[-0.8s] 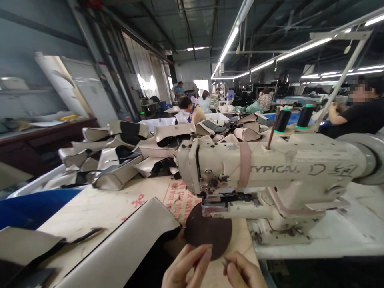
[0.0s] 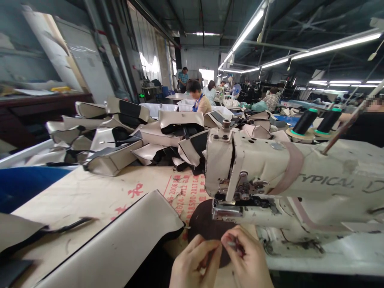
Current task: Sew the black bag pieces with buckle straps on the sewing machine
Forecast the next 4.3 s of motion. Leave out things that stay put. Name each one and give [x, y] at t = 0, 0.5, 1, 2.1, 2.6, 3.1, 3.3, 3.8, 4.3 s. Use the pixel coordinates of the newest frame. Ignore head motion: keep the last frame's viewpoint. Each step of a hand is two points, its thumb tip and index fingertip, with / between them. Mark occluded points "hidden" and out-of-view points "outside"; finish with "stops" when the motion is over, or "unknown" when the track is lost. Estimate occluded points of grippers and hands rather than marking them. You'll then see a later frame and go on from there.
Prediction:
pink thread snips: [233, 244] [233, 210] [234, 212] [236, 215] [236, 215] [237, 215] [237, 216] [236, 216] [232, 217]
right hand: [227, 240]/[225, 245] [231, 210]/[232, 209] [228, 209]/[230, 211] [228, 212]/[231, 212] [229, 212]/[231, 211] [229, 211]/[231, 211] [228, 212]/[231, 212] [228, 213]/[230, 211] [225, 212]/[229, 207]

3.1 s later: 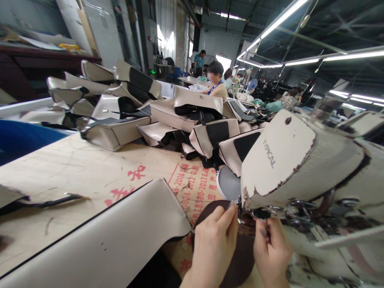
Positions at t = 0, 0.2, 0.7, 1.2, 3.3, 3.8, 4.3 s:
pink thread snips: [267, 231] [267, 232] [266, 232] [262, 233] [294, 277] [302, 286] [296, 272]
right hand: [259, 225]/[257, 224] [259, 226]/[257, 224] [258, 227]/[257, 223] [253, 224]/[256, 218] [275, 268]/[269, 270] outside/[258, 256] outside/[267, 231]

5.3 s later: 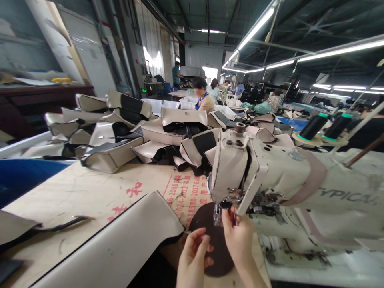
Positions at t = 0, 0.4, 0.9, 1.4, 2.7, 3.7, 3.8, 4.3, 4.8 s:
pink thread snips: [235, 218] [229, 222] [240, 228] [251, 275] [284, 212] [293, 231] stops
beige and black bag piece: [123, 244] [123, 244] [123, 244] [123, 244] [119, 253] outside outside outside outside
left hand: [210, 235]/[204, 231] [211, 237]/[207, 234] [204, 206]/[208, 207] [192, 212]/[193, 211] [170, 248]/[173, 228] outside outside outside/[223, 264] outside/[239, 276]
right hand: [227, 212]/[226, 217] [222, 217]/[223, 212] [233, 225]/[236, 214] [234, 253]/[230, 244] [284, 216]/[284, 211] outside/[237, 268] outside/[236, 268] [244, 283]/[229, 252] [243, 279]/[228, 254]

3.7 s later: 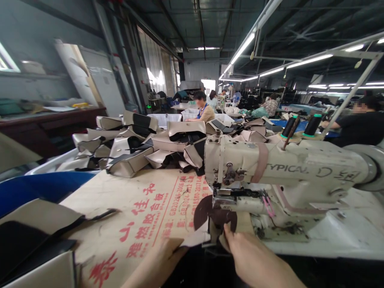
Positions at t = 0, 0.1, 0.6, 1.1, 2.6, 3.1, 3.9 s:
beige and black bag piece: [201, 258] [204, 260] [211, 255] [217, 252] [214, 238] [214, 247] [216, 245]
left hand: [190, 244]/[183, 261] [195, 241]/[191, 248] [208, 236]/[213, 222] [203, 232]/[220, 221] [214, 223]/[210, 235] [216, 221]/[214, 228] [212, 221]/[218, 221]
right hand: [242, 253]/[223, 225] [236, 242]/[223, 228] [226, 230]/[217, 216] [225, 228]/[217, 218] [224, 237]/[225, 244] [226, 232]/[219, 229] [228, 226]/[221, 226]

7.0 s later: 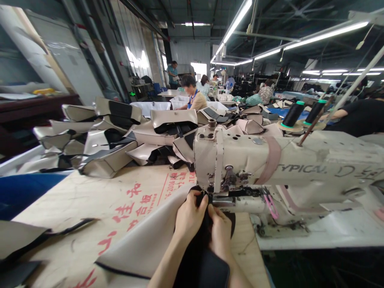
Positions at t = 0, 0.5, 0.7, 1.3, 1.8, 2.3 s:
right hand: [210, 205]/[205, 207] [211, 204]/[207, 206] [211, 202]/[205, 205] [329, 219]/[332, 203] [314, 233]/[319, 219] [334, 223]/[333, 206]

